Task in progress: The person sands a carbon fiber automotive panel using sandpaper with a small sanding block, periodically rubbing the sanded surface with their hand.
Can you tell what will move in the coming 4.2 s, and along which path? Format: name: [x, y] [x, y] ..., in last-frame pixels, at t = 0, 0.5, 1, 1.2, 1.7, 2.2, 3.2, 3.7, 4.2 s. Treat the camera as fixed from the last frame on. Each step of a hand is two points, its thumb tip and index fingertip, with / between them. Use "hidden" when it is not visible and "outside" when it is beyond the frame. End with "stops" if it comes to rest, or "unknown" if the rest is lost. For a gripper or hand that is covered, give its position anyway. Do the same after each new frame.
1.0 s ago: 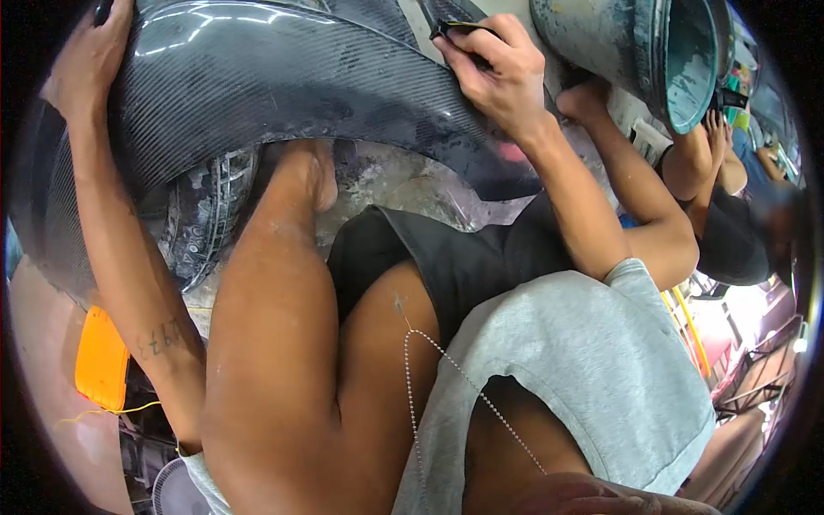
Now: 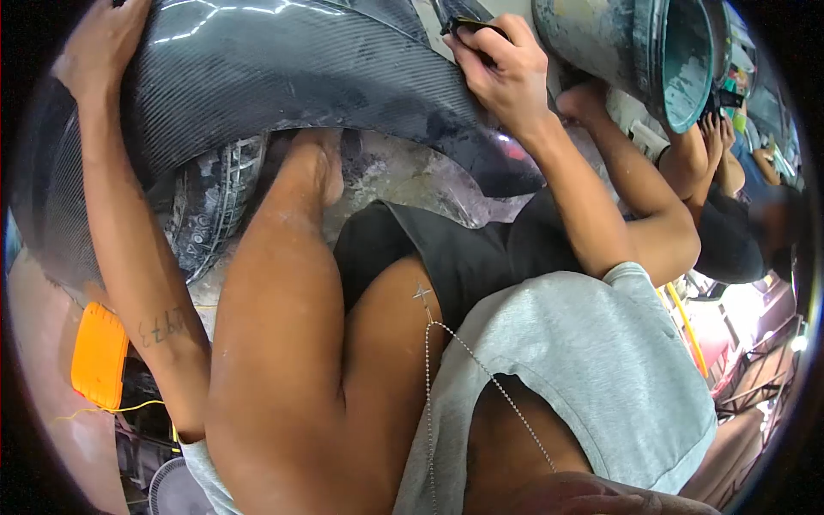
black sandpaper with small sanding block: [474, 31] hidden hidden hidden outside [466, 2] [467, 4] outside outside
right hand: [453, 31]/[467, 37] [672, 13]/[674, 25] unknown

